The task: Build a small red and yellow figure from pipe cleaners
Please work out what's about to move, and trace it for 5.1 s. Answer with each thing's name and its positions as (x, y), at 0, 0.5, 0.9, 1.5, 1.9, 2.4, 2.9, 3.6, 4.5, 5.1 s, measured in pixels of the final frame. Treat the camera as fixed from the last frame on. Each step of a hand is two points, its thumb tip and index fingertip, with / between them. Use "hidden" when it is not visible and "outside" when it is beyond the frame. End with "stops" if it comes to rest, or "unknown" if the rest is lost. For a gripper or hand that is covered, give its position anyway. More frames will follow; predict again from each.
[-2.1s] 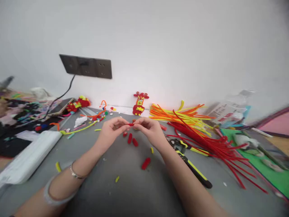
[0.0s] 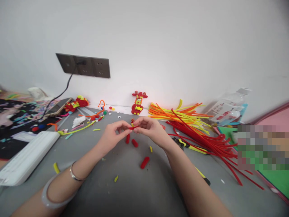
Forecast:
small thin red pipe cleaner piece: (132, 128) (132, 128) (132, 126) (133, 129) (138, 127) (137, 124) (133, 125) stops
folded red pipe cleaner piece: (135, 143) (135, 143) (135, 143) (135, 143) (135, 143) (136, 142) (130, 126) stops
left hand: (132, 130)/(132, 130) (132, 130)/(131, 127) (130, 128)/(129, 128) (131, 130)/(133, 130) (135, 144)/(135, 138) (134, 141)/(133, 141) (130, 128)/(131, 126) (130, 127)/(129, 124) (130, 126)/(126, 126) (132, 129)/(129, 127)

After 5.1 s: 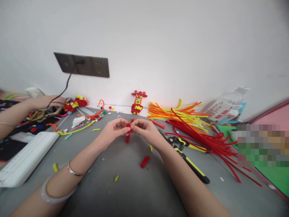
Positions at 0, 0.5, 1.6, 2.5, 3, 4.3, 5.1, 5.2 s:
small thin red pipe cleaner piece: (131, 125) (159, 109) (171, 109) (171, 109) (168, 111) (139, 118) hidden hidden
folded red pipe cleaner piece: (129, 127) (120, 126) (117, 147) stops
long yellow pipe cleaner: (79, 129) (79, 129) (79, 129) (79, 129) (93, 127) (107, 134) stops
short yellow pipe cleaner piece: (96, 129) (96, 129) (96, 129) (96, 129) (96, 129) (96, 129) (134, 137) (134, 137)
left hand: (131, 128)/(129, 127) (123, 123)/(120, 123) (104, 126)/(102, 125) (93, 124)/(97, 123) (115, 132)/(122, 133) (120, 131)/(120, 126) (127, 115)/(130, 115) (126, 115)/(130, 115)
right hand: (130, 126)/(131, 129) (159, 109)/(158, 111) (173, 105)/(172, 107) (173, 105)/(172, 108) (169, 109)/(170, 111) (141, 119)/(139, 119) (137, 138)/(135, 138) (138, 136)/(136, 138)

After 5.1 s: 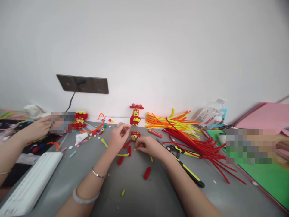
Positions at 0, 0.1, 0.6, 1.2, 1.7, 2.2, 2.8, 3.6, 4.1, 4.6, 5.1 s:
short yellow pipe cleaner piece: (135, 149) (135, 148) (138, 135) stops
left hand: (128, 129)/(131, 129) (128, 129)/(130, 129) (136, 135)/(137, 135) (134, 133)/(135, 135) (136, 134)/(136, 136) (135, 134)/(135, 135) (139, 136)/(140, 138) (139, 135)/(138, 136) (137, 132)/(135, 132) (137, 133)/(137, 135) (136, 133)/(136, 136)
right hand: (138, 149)/(137, 149) (139, 147)/(137, 149) (139, 135)/(138, 136) (140, 132)/(139, 134) (140, 133)/(140, 136) (141, 132)/(139, 133) (142, 132)/(140, 134) (140, 133)/(138, 135) (136, 135)/(136, 135) (137, 134)/(138, 136) (138, 134)/(139, 137)

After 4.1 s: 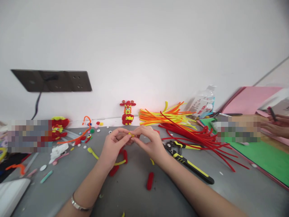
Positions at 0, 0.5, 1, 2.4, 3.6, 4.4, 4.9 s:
left hand: (131, 134)/(129, 134) (131, 135)/(131, 137) (130, 134)/(131, 139) (131, 134)/(131, 136) (131, 138)/(127, 136) (131, 138)/(132, 140) (130, 140)/(130, 140)
right hand: (131, 137)/(131, 137) (132, 136)/(133, 138) (132, 136)/(134, 139) (131, 137)/(133, 138) (135, 138)/(136, 140) stops

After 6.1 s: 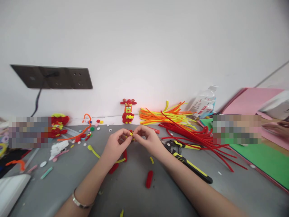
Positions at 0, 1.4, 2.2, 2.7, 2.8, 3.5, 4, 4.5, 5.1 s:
black and yellow pliers: (180, 154) (180, 154) (180, 154) (180, 154) (180, 154) (180, 154) (179, 155) (186, 164) (192, 170)
short yellow pipe cleaner piece: (132, 134) (131, 133) (134, 135) (133, 134) (133, 134) (129, 132) (133, 136) (136, 140) (138, 138)
left hand: (132, 137)/(132, 138) (132, 135)/(131, 136) (136, 138)/(135, 145) (134, 136)/(132, 141) (136, 137)/(132, 143) (132, 134)/(130, 136) (137, 142)/(132, 133) (138, 146)/(139, 138) (138, 143)/(136, 138)
right hand: (133, 135)/(134, 136) (133, 133)/(135, 137) (135, 131)/(138, 135) (133, 133)/(135, 136) (134, 133)/(135, 132) (137, 135)/(136, 132) (192, 169)/(192, 163) (192, 182)/(194, 176) (210, 193)/(201, 169)

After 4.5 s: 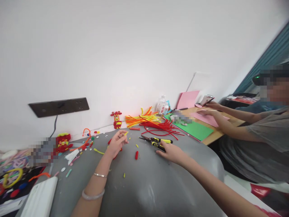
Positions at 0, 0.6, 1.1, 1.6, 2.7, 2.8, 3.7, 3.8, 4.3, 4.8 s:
black and yellow pliers: (156, 143) (160, 145) (162, 147) (152, 153) (148, 153) (148, 153) (149, 154) (149, 154) (151, 152) (158, 138)
short yellow pipe cleaner piece: (126, 134) (127, 133) (128, 134) (131, 136) (133, 138) (133, 138) (133, 139) (133, 139) (130, 138) (130, 138)
left hand: (127, 136)/(127, 133) (127, 135)/(126, 133) (129, 136)/(126, 136) (131, 137)/(128, 139) (133, 140)/(131, 141) (133, 140)/(131, 141) (135, 141)/(133, 144) (135, 141)/(133, 145) (132, 139)/(129, 142) (130, 137)/(129, 137)
right hand: (159, 150)/(161, 148) (168, 152)/(164, 143) (165, 153)/(166, 148) (155, 162)/(153, 158) (150, 161)/(150, 157) (151, 161)/(150, 157) (153, 162)/(150, 160) (152, 163)/(149, 160) (154, 163)/(149, 159) (160, 144)/(159, 134)

